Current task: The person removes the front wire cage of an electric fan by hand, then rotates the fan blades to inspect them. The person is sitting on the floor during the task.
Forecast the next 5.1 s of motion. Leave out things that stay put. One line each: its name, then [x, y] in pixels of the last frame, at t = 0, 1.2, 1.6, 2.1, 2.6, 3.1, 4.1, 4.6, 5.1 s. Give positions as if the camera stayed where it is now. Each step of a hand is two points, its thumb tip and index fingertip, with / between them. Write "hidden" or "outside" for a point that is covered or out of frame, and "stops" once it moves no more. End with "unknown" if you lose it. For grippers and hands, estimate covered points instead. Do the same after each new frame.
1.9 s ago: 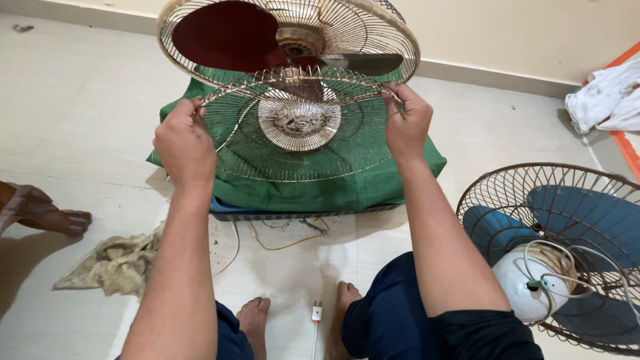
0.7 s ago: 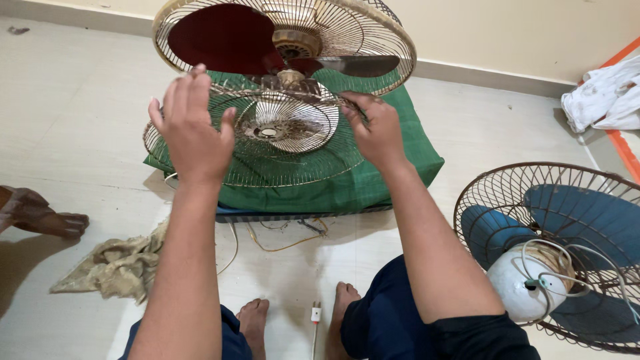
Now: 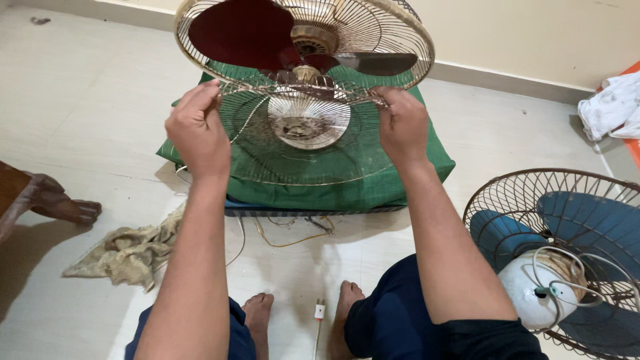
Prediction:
round wire front fan cage: [298, 130] [283, 137] [270, 141] [232, 149] [174, 160] [98, 193] outside outside outside
left hand: [213, 97]/[220, 85] [208, 108]/[220, 91] [188, 109]/[196, 96] [138, 120]/[147, 109] [60, 142]/[67, 132] outside outside outside outside
right hand: [382, 103]/[373, 92] [362, 103]/[358, 94] [348, 104]/[343, 93] [305, 102]/[303, 95] [241, 104]/[238, 97] [174, 124]/[164, 116] [0, 213]/outside outside outside

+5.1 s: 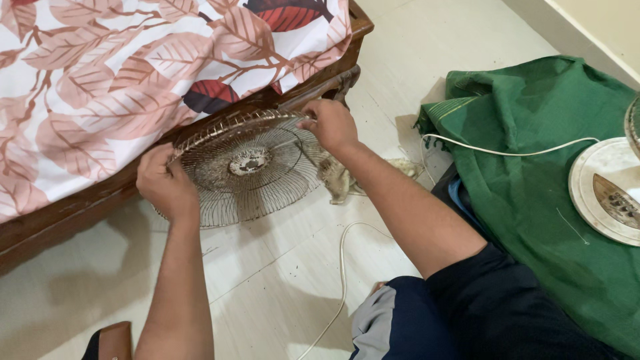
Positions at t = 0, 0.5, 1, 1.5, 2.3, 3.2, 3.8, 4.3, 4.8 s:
round wire front fan cage: [249, 163] [249, 163] [255, 170] [276, 178] stops
left hand: [171, 158]/[172, 149] [188, 161]/[176, 147] [207, 160]/[190, 147] [263, 146]/[249, 129] [392, 154]/[384, 123] [551, 195]/[577, 149] outside outside outside
right hand: [298, 128]/[302, 114] [305, 143]/[306, 94] [329, 147]/[333, 104] [368, 153]/[372, 116] [439, 167]/[453, 133] [532, 190]/[563, 157] outside outside outside

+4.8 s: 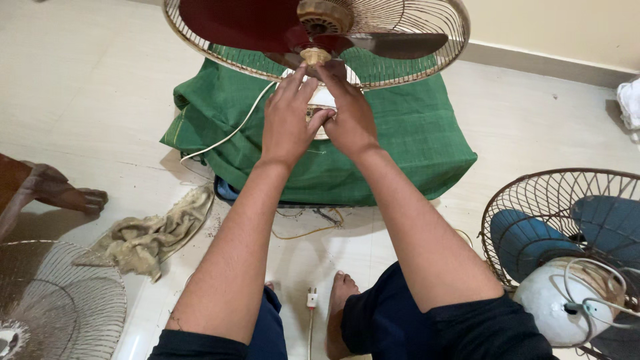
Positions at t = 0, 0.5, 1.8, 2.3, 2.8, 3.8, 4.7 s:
dark red fan blades: [314, 54] [314, 54] [314, 53] [318, 53] [325, 56] stops
left hand: [330, 114]/[314, 81] [333, 97]/[317, 78] [261, 55]/[229, 19] [272, 57]/[253, 34] [297, 61]/[282, 42] [331, 64]/[336, 58] [299, 85]/[281, 62]
right hand: [331, 112]/[319, 65] [336, 84]/[344, 25] [368, 58]/[370, 32] [374, 65]/[380, 39] [374, 77]/[386, 50] [362, 86]/[380, 60] [346, 82]/[355, 54]

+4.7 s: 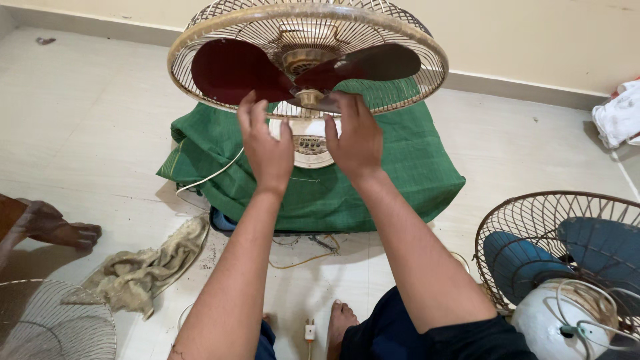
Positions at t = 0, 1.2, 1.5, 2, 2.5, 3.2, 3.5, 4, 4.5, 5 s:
left hand: [284, 120]/[266, 100] [254, 124]/[214, 96] [257, 120]/[210, 91] [266, 114]/[220, 79] [272, 118]/[237, 78] [280, 111]/[263, 74] [290, 114]/[283, 81] [276, 112]/[233, 85] [271, 114]/[230, 73] [296, 118]/[277, 69]
right hand: [328, 116]/[334, 93] [333, 104]/[349, 57] [343, 104]/[362, 62] [354, 107]/[378, 67] [359, 117]/[383, 81] [358, 118]/[381, 82] [352, 124]/[379, 84] [353, 106]/[384, 73] [338, 84]/[364, 41] [340, 86]/[385, 43]

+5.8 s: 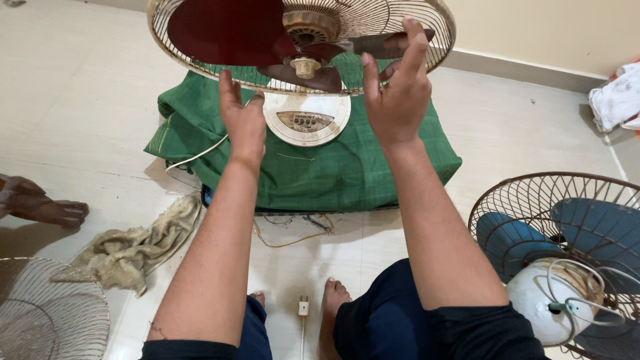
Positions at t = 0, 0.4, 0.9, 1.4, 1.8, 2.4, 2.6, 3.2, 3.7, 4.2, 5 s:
left hand: [260, 95]/[224, 67] [261, 96]/[219, 59] [261, 92]/[216, 49] [271, 89]/[245, 46] [277, 93]/[256, 43] [286, 96]/[263, 55] [280, 104]/[254, 80] [278, 104]/[253, 83] [268, 97]/[232, 72] [267, 93]/[228, 66] [269, 89]/[233, 52]
right hand: [367, 54]/[409, 22] [377, 59]/[415, 31] [385, 72]/[414, 51] [379, 89]/[405, 68] [369, 100]/[405, 73] [351, 93]/[368, 68] [346, 68]/[349, 60] [350, 41]/[365, 8] [378, 39]/[396, 26] [401, 48]/[417, 49] [408, 59]/[418, 63]

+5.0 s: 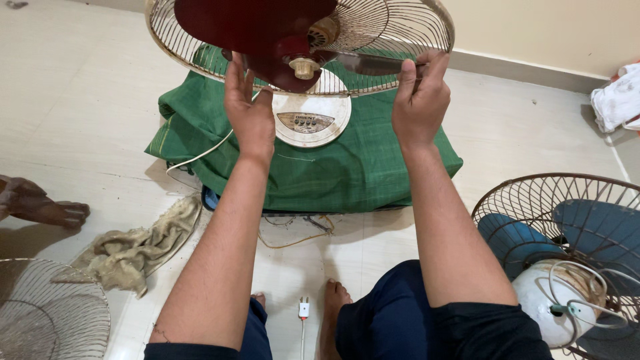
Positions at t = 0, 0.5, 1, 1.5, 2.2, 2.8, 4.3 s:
left hand: [268, 87]/[233, 50] [266, 88]/[236, 49] [277, 85]/[253, 48] [290, 86]/[273, 40] [295, 91]/[286, 53] [281, 99]/[260, 68] [281, 95]/[252, 65]
right hand: [408, 57]/[418, 61] [409, 68]/[411, 72] [399, 81]/[399, 81] [377, 93]/[380, 83] [340, 99]/[346, 89] [354, 65]/[345, 41] [367, 71]/[366, 54]

